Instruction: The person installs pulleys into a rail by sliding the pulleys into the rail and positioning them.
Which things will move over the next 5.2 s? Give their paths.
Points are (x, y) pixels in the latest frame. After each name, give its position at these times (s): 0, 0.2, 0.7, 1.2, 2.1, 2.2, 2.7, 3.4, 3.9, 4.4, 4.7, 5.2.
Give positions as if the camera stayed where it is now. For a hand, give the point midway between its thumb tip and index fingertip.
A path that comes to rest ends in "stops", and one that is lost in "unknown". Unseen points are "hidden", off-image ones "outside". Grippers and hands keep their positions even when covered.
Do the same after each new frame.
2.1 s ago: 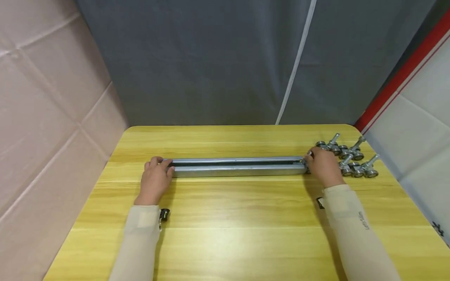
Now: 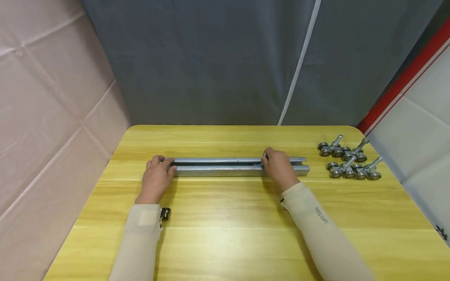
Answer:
metal pulley with bolt: (265, 161) (259, 161) (246, 160) (236, 161) (223, 161) (221, 161) (213, 161) (202, 161) (196, 161) (190, 161) stops
right hand: (263, 159) (257, 160) (244, 160) (234, 161) (221, 161) (220, 161) (210, 161) (201, 161) (194, 161) (187, 161) (185, 161) (197, 156)

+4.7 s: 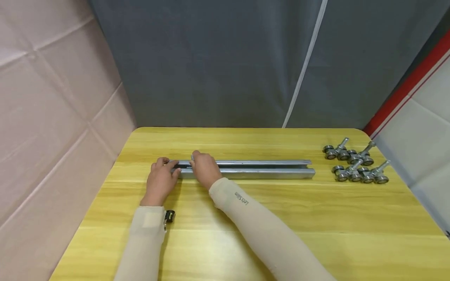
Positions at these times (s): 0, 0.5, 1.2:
right hand: (190, 163) (201, 157) (359, 147)

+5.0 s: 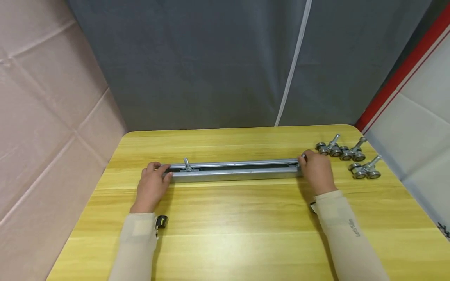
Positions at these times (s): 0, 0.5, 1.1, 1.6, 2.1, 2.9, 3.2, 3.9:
metal pulley with bolt: (302, 162) (293, 162) (285, 163) (278, 163) (272, 163) (256, 163) (250, 163) (239, 164)
right hand: (304, 160) (293, 161) (284, 161) (277, 162) (271, 162) (254, 163) (249, 163) (236, 164)

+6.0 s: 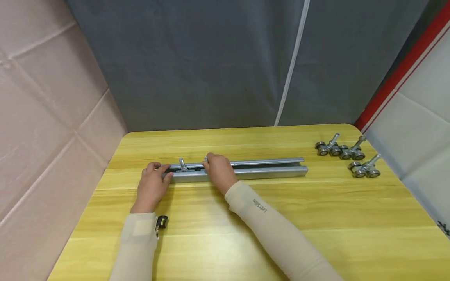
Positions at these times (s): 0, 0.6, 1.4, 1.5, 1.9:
right hand: (204, 166) (269, 147) (376, 161) stops

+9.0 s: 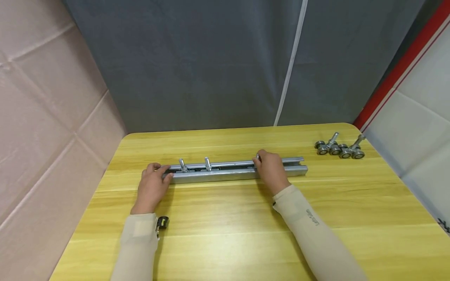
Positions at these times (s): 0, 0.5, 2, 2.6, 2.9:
metal pulley with bolt: (257, 162) (249, 163) (232, 164) stops
right hand: (256, 162) (247, 163) (230, 164) (232, 163) (274, 145)

